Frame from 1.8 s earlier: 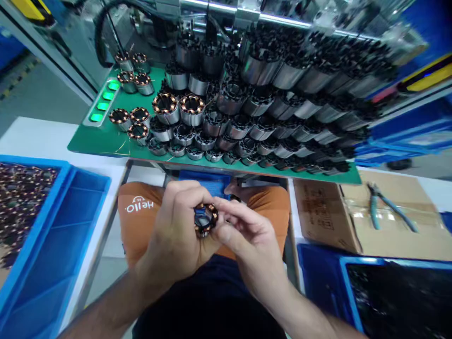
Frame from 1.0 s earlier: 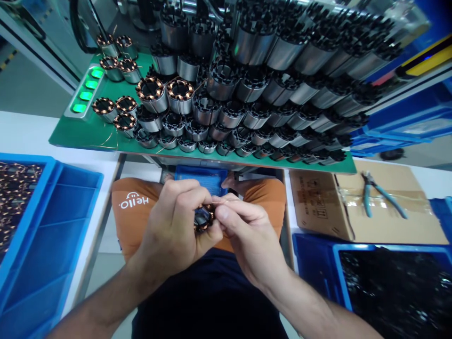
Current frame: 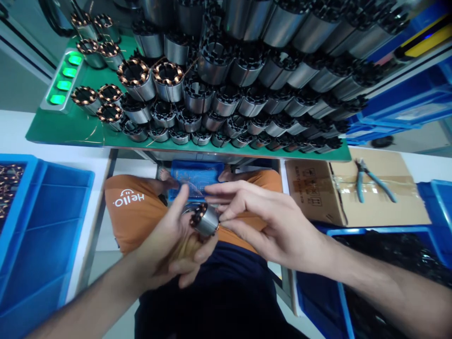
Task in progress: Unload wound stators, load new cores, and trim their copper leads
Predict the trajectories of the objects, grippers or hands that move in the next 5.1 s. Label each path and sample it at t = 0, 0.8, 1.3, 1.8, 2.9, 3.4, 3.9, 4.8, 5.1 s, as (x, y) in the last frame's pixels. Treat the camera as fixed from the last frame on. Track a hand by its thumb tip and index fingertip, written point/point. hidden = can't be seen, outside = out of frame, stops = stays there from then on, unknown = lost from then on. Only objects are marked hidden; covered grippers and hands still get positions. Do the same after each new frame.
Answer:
copper-wound stator: (205, 219) (212, 229) (214, 234) (217, 238) (46, 130) (80, 118) stops
copper-wound stator: (91, 53) (91, 53) (91, 53) (91, 53) (91, 53) (91, 53) (115, 98) (245, 186) (227, 197)
left hand: (188, 184)/(219, 229) (211, 232)/(220, 210) (216, 235)/(224, 218) (213, 238)/(222, 225) (60, 138)/(60, 136) (69, 68)/(68, 52) (122, 92)/(75, 52) (197, 208)/(196, 213) (205, 199)/(202, 192)
right hand: (222, 223)/(222, 229) (249, 206)/(232, 214) (236, 248)/(266, 268) (230, 250)/(242, 247) unknown

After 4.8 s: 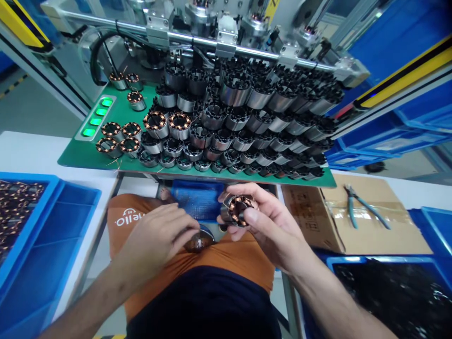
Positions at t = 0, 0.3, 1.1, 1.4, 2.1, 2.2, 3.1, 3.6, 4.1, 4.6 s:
copper-wound stator: (239, 209) (224, 218) (222, 241) (232, 231) (206, 235) (201, 237) (193, 243) (199, 238) (201, 227) (202, 235)
left hand: (198, 227)/(197, 232) (206, 219)/(204, 212) (214, 230)/(214, 240) (197, 210)/(195, 216) (209, 232)/(212, 216) (209, 234)/(207, 219) (211, 235)/(201, 225) (218, 229)/(197, 236) (218, 223)/(193, 233) (216, 230)/(199, 236)
right hand: (242, 212)/(228, 191) (221, 224)/(219, 195) (219, 246)/(209, 208) (228, 234)/(218, 195) (216, 225)/(219, 223) (237, 205)/(237, 210) (215, 235)/(219, 232) (206, 229)/(209, 221) (215, 222)/(213, 211) (209, 223)/(210, 221)

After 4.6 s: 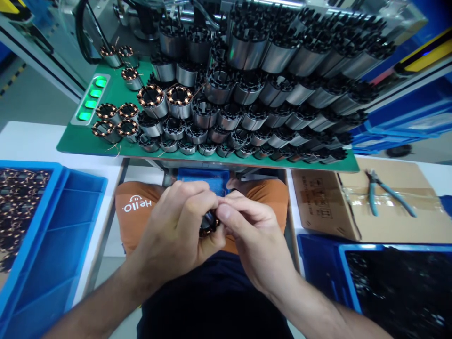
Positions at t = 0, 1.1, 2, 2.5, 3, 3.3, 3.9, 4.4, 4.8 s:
copper-wound stator: (208, 222) (224, 229) (225, 236) (219, 247) (217, 250) (217, 245) (38, 146) (79, 130) (79, 130)
copper-wound stator: (131, 78) (131, 78) (131, 78) (131, 78) (131, 78) (131, 78) (131, 78) (131, 78) (119, 80)
left hand: (223, 218)/(204, 223) (214, 232)/(201, 201) (238, 247)/(237, 228) (215, 246)/(229, 240) (217, 254)/(224, 229) (208, 251)/(230, 259) (62, 151)/(67, 152) (110, 94)/(113, 76) (132, 87)/(109, 76)
right hand: (214, 211)/(216, 208) (232, 229)/(245, 236) (242, 261)/(243, 261) (269, 274)/(265, 242) (243, 270)/(273, 277) (245, 263)/(245, 254) unknown

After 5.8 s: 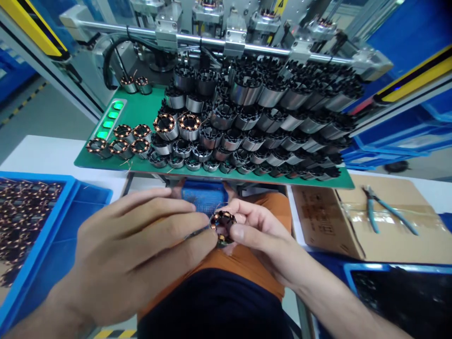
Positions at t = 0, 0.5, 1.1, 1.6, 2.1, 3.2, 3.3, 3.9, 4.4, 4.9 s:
copper-wound stator: (223, 228) (237, 218) (236, 231) (236, 231) (228, 235) (209, 226) (209, 229) (201, 227) (209, 232) (206, 239)
left hand: (191, 248)/(219, 245) (206, 230)/(207, 239) (211, 216)/(208, 223) (214, 215)/(213, 226) (242, 247)/(231, 202) (229, 228)/(216, 208) (226, 228)/(217, 211) (217, 218)/(211, 211) (235, 220)/(204, 232) (230, 237)/(203, 246)
right hand: (227, 228)/(220, 223) (239, 228)/(236, 203) (240, 236)/(234, 215) (245, 237)/(236, 210) (228, 239)/(225, 195) (232, 225)/(234, 229) (237, 220)/(238, 223) (268, 200)/(265, 203) (216, 217)/(213, 211) (217, 227)/(221, 228)

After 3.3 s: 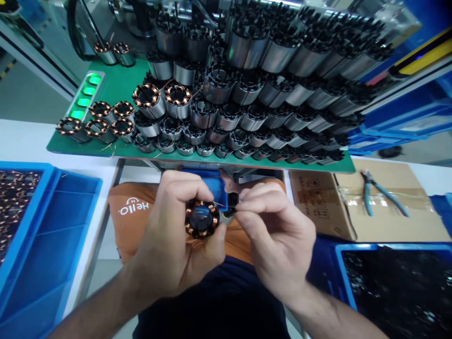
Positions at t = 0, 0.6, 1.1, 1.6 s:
copper-wound stator: (202, 219) (193, 217) (203, 221) (200, 229)
left hand: (222, 217)/(211, 199) (212, 207)/(204, 199) (232, 208)/(197, 222) (226, 226)/(195, 236)
right hand: (234, 208)/(236, 211) (271, 185)/(266, 188) (210, 206)/(207, 198) (211, 217)/(215, 218)

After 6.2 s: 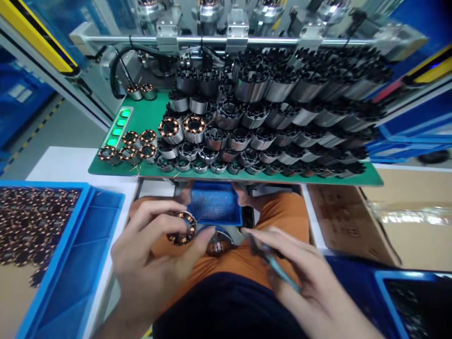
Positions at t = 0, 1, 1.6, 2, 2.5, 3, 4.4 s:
copper-wound stator: (109, 154) (109, 154) (109, 154) (109, 154) (109, 154) (109, 154) (180, 227)
copper-wound stator: (182, 228) (186, 242) (196, 219) (209, 218) (183, 215) outside hidden
teal-handled cutting pliers: (270, 257) (239, 249) (229, 238) (231, 239) (228, 220) (219, 225) (227, 237)
left hand: (196, 220)/(187, 232) (202, 229)/(191, 241) (196, 215)/(195, 219) (213, 215)/(209, 217) (181, 210)/(184, 217) outside (188, 231)/(182, 236)
right hand: (280, 275)/(253, 239) (246, 270)/(214, 235) (233, 242)/(219, 211) (232, 237)/(222, 209) (227, 230)/(218, 206) (217, 237)/(213, 220) (229, 249)/(212, 227)

